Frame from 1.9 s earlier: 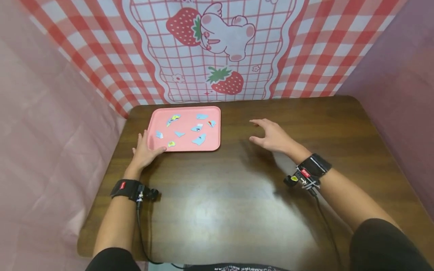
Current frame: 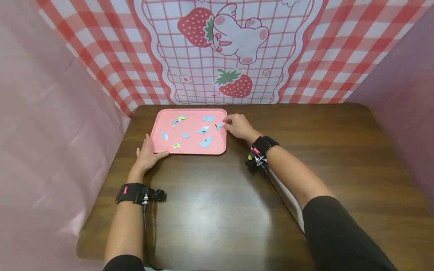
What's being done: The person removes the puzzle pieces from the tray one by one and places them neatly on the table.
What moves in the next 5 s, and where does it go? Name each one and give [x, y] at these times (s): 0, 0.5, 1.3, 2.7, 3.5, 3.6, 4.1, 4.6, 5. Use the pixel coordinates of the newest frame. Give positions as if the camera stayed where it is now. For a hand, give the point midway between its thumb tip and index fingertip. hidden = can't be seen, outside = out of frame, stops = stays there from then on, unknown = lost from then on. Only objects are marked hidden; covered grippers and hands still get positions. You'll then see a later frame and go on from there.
small blue puzzle piece with red stripe: [218, 126] [218, 126] [217, 124] [230, 113] [238, 113] [238, 115] [240, 118] stops
right hand: [227, 124] [223, 124] [221, 126] [235, 111] [243, 112] [243, 114] [246, 117] stops

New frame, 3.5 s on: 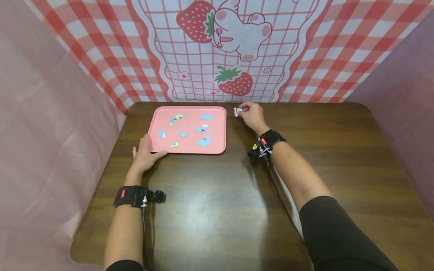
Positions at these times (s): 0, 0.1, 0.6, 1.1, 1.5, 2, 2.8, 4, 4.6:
right hand: [242, 111] [243, 112] [245, 115] [245, 117] [245, 117] [244, 115] [207, 141] [207, 142] [209, 135]

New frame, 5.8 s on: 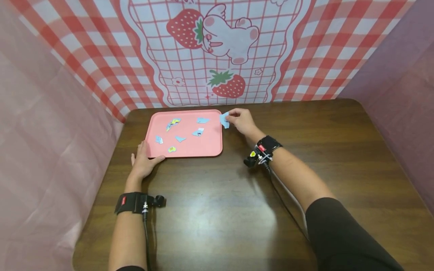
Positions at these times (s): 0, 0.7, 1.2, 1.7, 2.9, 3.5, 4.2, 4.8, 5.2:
large blue puzzle piece with dark dot: [224, 120] [240, 117] [248, 117] stops
right hand: [230, 117] [246, 114] [253, 112] [253, 114] [249, 111] [210, 125] [203, 129] stops

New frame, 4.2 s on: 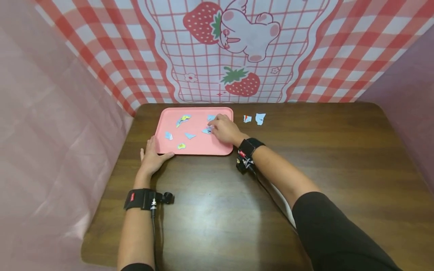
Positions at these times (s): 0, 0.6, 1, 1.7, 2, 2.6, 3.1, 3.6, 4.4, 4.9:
blue puzzle piece with white patch and dark mark: [207, 131] [206, 130] [207, 132] [209, 134] [214, 129] [231, 123] [250, 118] [266, 117] [271, 119] [270, 120]
right hand: [214, 127] [211, 130] [213, 131] [216, 134] [221, 128] [237, 122] [256, 116] [272, 114] [279, 116] [279, 117]

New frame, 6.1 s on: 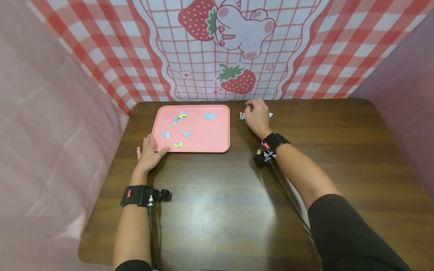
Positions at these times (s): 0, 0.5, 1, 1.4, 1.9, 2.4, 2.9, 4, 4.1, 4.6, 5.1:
plain light blue puzzle piece: [210, 116] [210, 116] [210, 116] [210, 116] [210, 116] [208, 116] [208, 116] [217, 120] [220, 120] [236, 118] [248, 116]
right hand: [251, 106] [234, 110] [228, 116] [224, 118] [220, 118] [214, 117] [212, 116] [220, 116] [224, 116] [239, 113] [253, 111]

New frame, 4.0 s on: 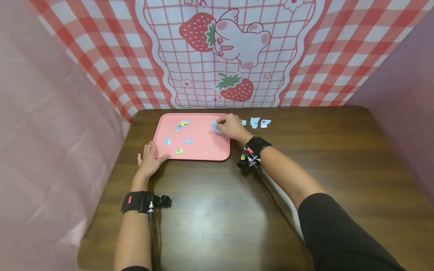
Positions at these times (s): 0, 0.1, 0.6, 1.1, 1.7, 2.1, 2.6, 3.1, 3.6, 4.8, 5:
plain light blue puzzle piece: [216, 126] [219, 127] [234, 124] [247, 123] [264, 121] [271, 122] [276, 123] stops
right hand: [220, 123] [223, 123] [238, 120] [252, 118] [268, 118] [274, 118] [279, 119] [281, 119] [283, 120] [285, 116] [281, 114]

